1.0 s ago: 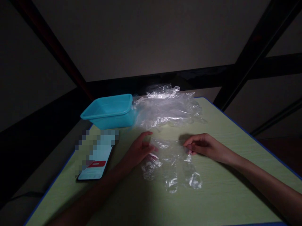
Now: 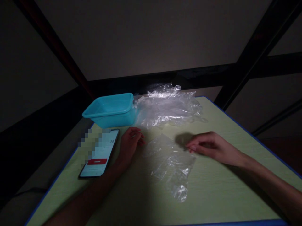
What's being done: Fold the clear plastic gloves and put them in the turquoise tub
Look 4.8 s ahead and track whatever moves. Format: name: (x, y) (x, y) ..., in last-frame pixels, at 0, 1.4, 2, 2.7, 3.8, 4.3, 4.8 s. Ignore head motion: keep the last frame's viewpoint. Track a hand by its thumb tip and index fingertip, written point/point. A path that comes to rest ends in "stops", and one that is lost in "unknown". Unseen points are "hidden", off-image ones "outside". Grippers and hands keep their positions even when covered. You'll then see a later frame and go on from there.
left hand: (142, 133)/(140, 132) (143, 135)/(141, 133) (145, 136)/(143, 134) (164, 160)/(169, 158) (148, 160)/(149, 165) (150, 160)/(149, 167) (149, 159)/(151, 163)
right hand: (192, 150)/(187, 152) (175, 150)/(167, 135) (171, 162)/(164, 140) (171, 163)/(164, 140) (171, 163)/(164, 139) (172, 150)/(164, 137) (170, 155)/(164, 137)

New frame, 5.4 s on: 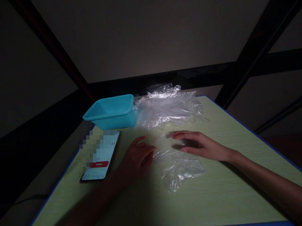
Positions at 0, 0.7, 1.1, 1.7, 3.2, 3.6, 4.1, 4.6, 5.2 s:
clear plastic glove: (174, 161) (175, 157) (176, 158) (176, 159) (174, 157) (173, 157) (173, 157) (173, 157) (172, 152)
left hand: (152, 152)/(158, 152) (176, 197)/(186, 180) (169, 183)/(177, 184) (167, 185)/(175, 185) (167, 181)/(176, 180) (168, 181)/(176, 180) (167, 180)/(175, 179) (167, 183)/(175, 180) (166, 173)/(167, 165)
right hand: (181, 151)/(172, 141) (196, 172)/(198, 175) (197, 174)/(199, 176) (209, 175)/(199, 175) (192, 176)/(192, 178) (190, 173)/(191, 175) (195, 178)/(190, 176) (196, 173)/(191, 174) (193, 162)/(194, 168)

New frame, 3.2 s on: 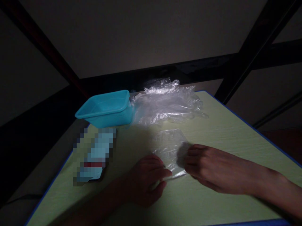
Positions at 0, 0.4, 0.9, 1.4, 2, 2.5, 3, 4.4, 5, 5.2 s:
clear plastic glove: (171, 156) (170, 155) (170, 156) (170, 155) (169, 151) (169, 149) (166, 147) (164, 142) stops
left hand: (164, 180)/(173, 180) (164, 180)/(173, 180) (163, 180)/(172, 179) (163, 183)/(172, 180) (163, 172)/(164, 164) (159, 164)/(161, 168) (157, 164)/(160, 169) (150, 144)/(146, 147) (147, 153)/(146, 145) (147, 154)/(145, 144)
right hand: (189, 174)/(190, 176) (188, 171)/(189, 173) (193, 176)/(188, 175) (194, 172)/(189, 172) (191, 161)/(192, 167) (193, 159)/(190, 161) (187, 156)/(182, 160) (177, 134)/(183, 139) (179, 135)/(176, 130) (179, 134)/(176, 126)

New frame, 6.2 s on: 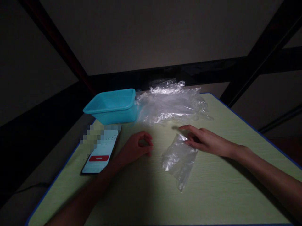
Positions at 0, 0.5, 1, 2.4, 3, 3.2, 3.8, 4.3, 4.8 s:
clear plastic glove: (179, 158) (178, 155) (177, 154) (182, 170) (181, 169) (181, 169) (187, 167) (190, 167) (192, 167)
left hand: (152, 148)/(151, 142) (155, 145)/(155, 144) (155, 144)/(155, 145) (173, 168)/(176, 160) (178, 173)/(180, 155) (178, 173)/(179, 155) (179, 174)/(180, 155) (188, 169)/(183, 150) (189, 171)/(182, 150)
right hand: (185, 141)/(177, 130) (184, 135)/(189, 140) (185, 135)/(190, 140) (182, 144)/(185, 148) (182, 143)/(186, 147) (183, 143)/(185, 145) (188, 143)/(192, 143) (191, 140)/(198, 139) (188, 148)/(191, 147)

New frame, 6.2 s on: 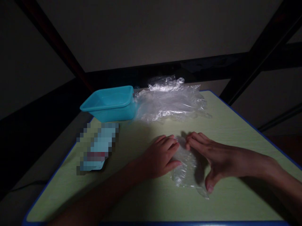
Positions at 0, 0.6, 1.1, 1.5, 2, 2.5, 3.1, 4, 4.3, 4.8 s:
clear plastic glove: (188, 167) (186, 166) (187, 156) (188, 157) (188, 157) (188, 156) (188, 157) (186, 154) (187, 154) (184, 147)
left hand: (183, 165)/(181, 148) (175, 152)/(176, 146) (166, 142)/(170, 140) (179, 155)/(181, 140) (186, 169)/(186, 145) (185, 178)/(192, 155) (185, 181)/(194, 157) (164, 136)/(165, 131) (164, 137)/(165, 132) (166, 136)/(163, 127)
right hand: (200, 189)/(182, 151) (190, 137)/(189, 143) (187, 136)/(178, 136) (183, 138)/(174, 131) (183, 138)/(172, 130) (187, 150)/(174, 128) (203, 169)/(177, 132) (178, 138)/(176, 126) (179, 140)/(181, 134) (178, 133)/(182, 124)

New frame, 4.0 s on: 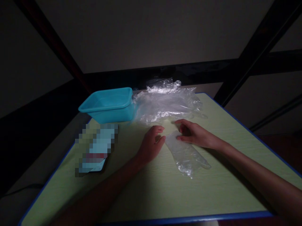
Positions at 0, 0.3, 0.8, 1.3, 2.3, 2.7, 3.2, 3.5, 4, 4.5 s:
clear plastic glove: (184, 153) (185, 153) (182, 146) (176, 141) (171, 134) (171, 135) (177, 140) (177, 141) (177, 140) (174, 138)
left hand: (162, 136)/(164, 131) (163, 137)/(164, 132) (165, 136)/(162, 128) (172, 139)/(168, 140) (166, 136)/(165, 139) (165, 134)/(164, 135) (162, 136)/(167, 133) (163, 136)/(169, 135) (164, 135)/(167, 135) (168, 139)/(162, 127)
right hand: (177, 138)/(174, 126) (177, 140)/(179, 134) (176, 132)/(180, 124) (177, 126)/(183, 122) (176, 136)/(181, 138) (177, 134)/(179, 135) (180, 132)/(177, 130) (181, 131)/(180, 131) (180, 133)/(180, 131) (177, 135)/(176, 129)

